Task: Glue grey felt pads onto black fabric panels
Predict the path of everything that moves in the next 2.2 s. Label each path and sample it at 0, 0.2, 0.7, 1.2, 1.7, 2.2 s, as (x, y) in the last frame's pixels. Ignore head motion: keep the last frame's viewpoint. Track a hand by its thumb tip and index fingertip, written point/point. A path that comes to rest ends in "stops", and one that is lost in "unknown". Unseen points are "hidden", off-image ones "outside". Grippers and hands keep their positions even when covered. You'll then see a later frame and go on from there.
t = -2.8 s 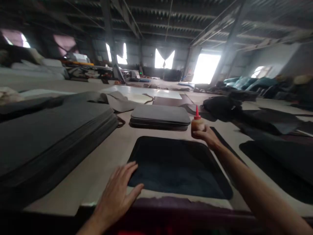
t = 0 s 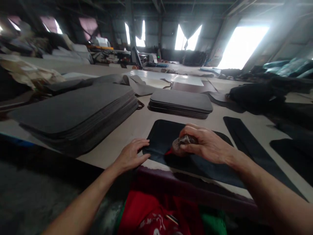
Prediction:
glue bottle with red nozzle: (182, 145) (193, 148) (236, 160) (284, 178) (301, 187) (292, 169)
right hand: (183, 146)/(182, 142) (195, 148)/(194, 144) (242, 160)/(240, 155) (294, 178)/(290, 171) outside/(312, 180) (311, 172)/(294, 165)

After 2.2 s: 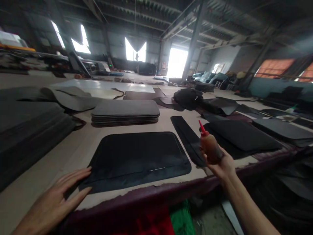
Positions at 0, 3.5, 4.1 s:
glue bottle with red nozzle: (210, 146) (146, 125) (146, 125)
grey felt pad: (22, 124) outside outside
right hand: (215, 145)/(207, 144) (81, 185)/(92, 184) (60, 144)/(60, 152)

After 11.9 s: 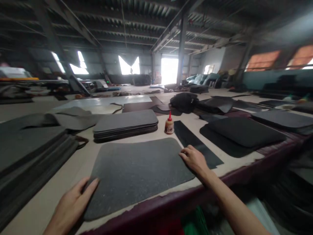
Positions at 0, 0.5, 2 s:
grey felt pad: (139, 172) (151, 167) (139, 169)
left hand: (99, 178)/(98, 180) (98, 177)/(97, 182) (126, 176)/(125, 168)
right hand: (181, 152)/(181, 154) (182, 154)/(184, 155) (155, 161)/(155, 150)

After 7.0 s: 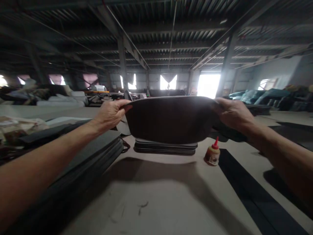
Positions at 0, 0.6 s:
grey felt pad: (171, 99) (165, 134)
left hand: (130, 102)/(131, 101) (138, 141)/(144, 138)
right hand: (210, 106)/(209, 107) (191, 143)/(187, 143)

